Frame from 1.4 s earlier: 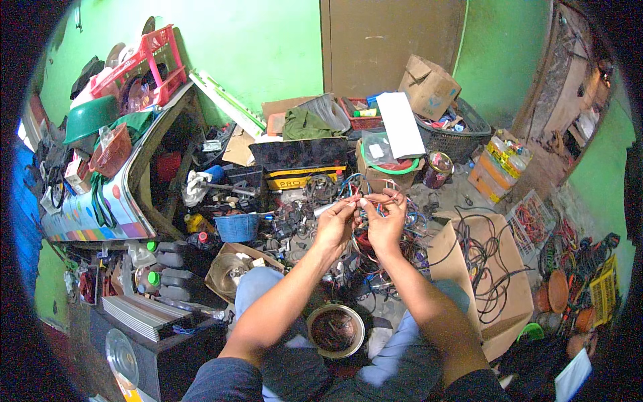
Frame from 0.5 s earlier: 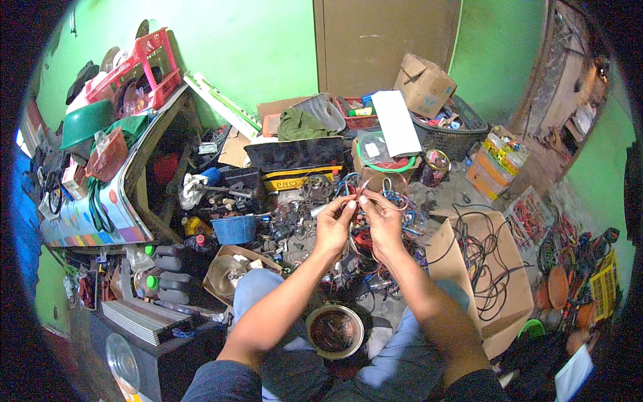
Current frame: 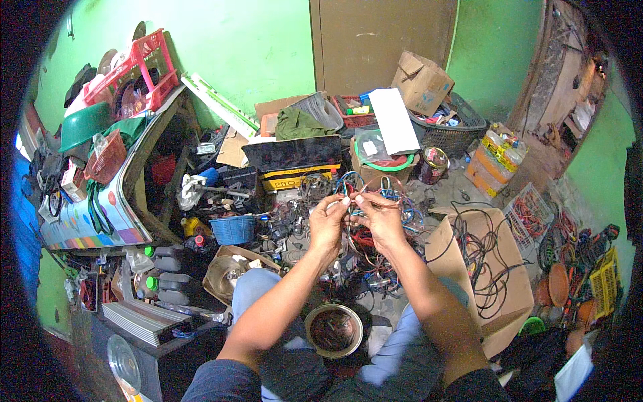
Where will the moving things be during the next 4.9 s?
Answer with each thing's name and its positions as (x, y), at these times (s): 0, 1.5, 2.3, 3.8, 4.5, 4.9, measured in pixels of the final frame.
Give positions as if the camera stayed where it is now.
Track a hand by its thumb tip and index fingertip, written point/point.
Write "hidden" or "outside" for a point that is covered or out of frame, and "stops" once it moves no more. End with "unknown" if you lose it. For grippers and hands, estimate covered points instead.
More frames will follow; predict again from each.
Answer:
left hand: (347, 200)/(346, 198) (353, 204)/(355, 202) (358, 209)/(364, 206) (340, 200)/(339, 200) (349, 201)/(350, 199) (340, 196)/(342, 194)
right hand: (360, 197)/(355, 196) (364, 198)/(361, 198) (369, 199)/(369, 200) (359, 213)/(357, 208) (374, 200)/(375, 198) (369, 207)/(367, 202)

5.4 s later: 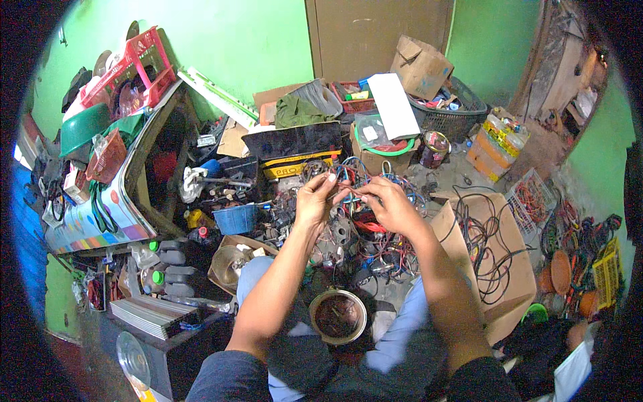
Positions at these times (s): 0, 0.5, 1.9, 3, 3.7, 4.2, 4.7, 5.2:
thin red wire: (348, 187) (349, 186) (336, 182) (357, 194) (362, 202) (366, 200) (373, 180) (358, 188)
left hand: (333, 177)/(337, 175) (333, 174)/(336, 175) (316, 169)/(317, 171) (350, 197)/(351, 192) (355, 205)/(355, 203) (348, 203)/(347, 200) (330, 188)/(329, 186) (336, 186)/(333, 188)
right hand: (368, 198)/(363, 191) (367, 195)/(364, 192) (359, 192)/(358, 186) (366, 193)/(365, 189) (366, 200)/(368, 203) (382, 185)/(380, 201) (439, 159)/(421, 164) (385, 191)/(389, 185)

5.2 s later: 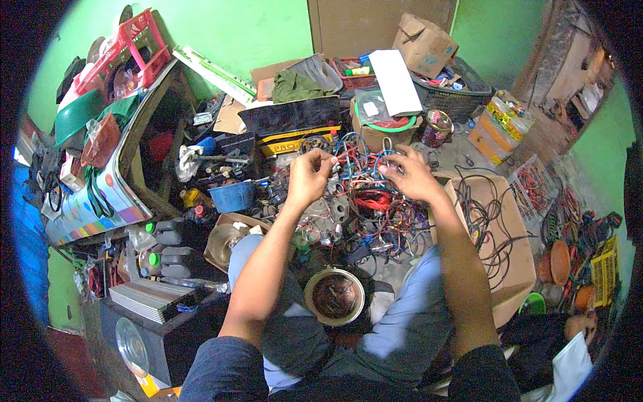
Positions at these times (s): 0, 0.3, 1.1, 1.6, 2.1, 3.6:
thin red wire: (358, 164) (345, 164) (351, 142) (336, 152) (328, 139) (304, 130)
left hand: (334, 161)/(331, 163) (334, 156)/(330, 160) (316, 144)/(313, 149) (316, 148)/(316, 154) (298, 145)/(297, 152) (271, 133)/(277, 144)
right hand: (386, 167)/(390, 161) (349, 192)/(358, 194) (411, 145)/(408, 145) (341, 186)/(342, 178) (484, 161)/(484, 159) (442, 129)/(437, 131)

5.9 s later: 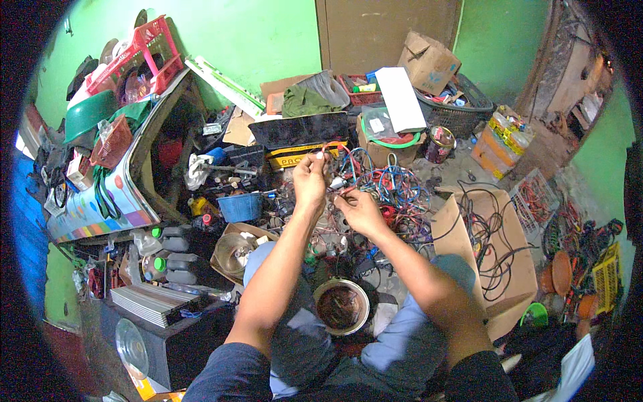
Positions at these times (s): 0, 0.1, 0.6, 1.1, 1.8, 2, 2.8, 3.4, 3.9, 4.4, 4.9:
thin red wire: (344, 151) (344, 148) (284, 142) (347, 150) (280, 145) (306, 143) (319, 153) (339, 151) (313, 159) (338, 149) (300, 147)
left hand: (321, 152)/(327, 160) (321, 152)/(325, 159) (257, 146)/(263, 148) (321, 151)/(327, 157) (242, 147)/(249, 148) (276, 147)/(283, 150) (247, 147)/(251, 153) (310, 148)/(315, 155) (252, 146)/(256, 152) (308, 149)/(313, 155) (275, 149)/(280, 154)
right hand: (336, 196)/(341, 201) (339, 196)/(338, 206) (493, 169)/(488, 167) (353, 193)/(355, 176) (488, 172)/(483, 177) (429, 179)/(437, 181) (461, 143)/(453, 151) (348, 192)/(352, 183) (486, 158)/(480, 159) (375, 189)/(379, 174) (400, 154)/(392, 166)

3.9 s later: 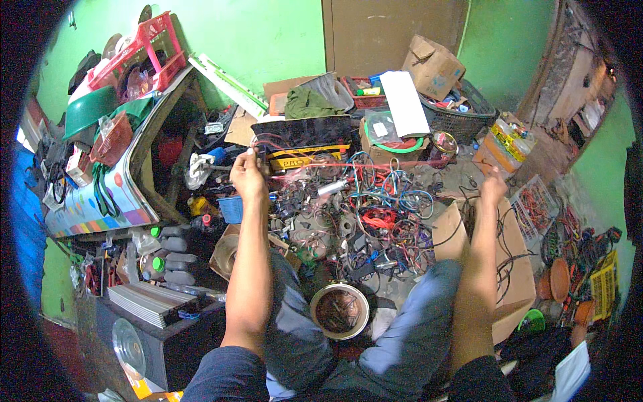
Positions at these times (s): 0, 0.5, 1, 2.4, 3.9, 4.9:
thin red wire: (316, 163) (342, 153) (303, 150) (364, 185) (375, 179) (370, 187)
left hand: (255, 148)/(259, 154) (312, 153)/(317, 158) (278, 152)/(283, 156) (354, 178)/(356, 182) (356, 187)/(361, 182) (359, 181)/(363, 180)
right hand: (489, 165)/(483, 166) (378, 195)/(382, 179) (404, 160)/(396, 171) (365, 192)/(369, 188) (393, 176)/(392, 183) (381, 191)/(387, 198)

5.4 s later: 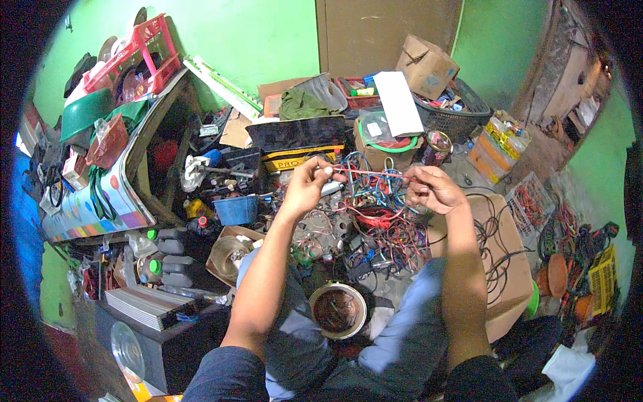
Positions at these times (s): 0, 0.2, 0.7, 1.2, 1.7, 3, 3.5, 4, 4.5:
thin red wire: (368, 173) (380, 170) (356, 179) (349, 181) (350, 172) (350, 172) (347, 166) (317, 157) (314, 143)
left hand: (331, 167)/(332, 169) (330, 168)/(331, 169) (332, 172)/(330, 177) (331, 170)/(332, 179) (332, 165)/(333, 171) (324, 161)/(330, 169) (322, 159)/(329, 165) (281, 153)/(289, 155) (280, 146)/(288, 149)
right hand: (417, 168)/(405, 176) (450, 156)/(430, 158) (429, 179)/(429, 181) (342, 211)/(350, 205) (341, 201)/(338, 214) (346, 203)/(355, 206) (351, 189)/(349, 196) (418, 157)/(414, 151) (468, 186)/(467, 187)

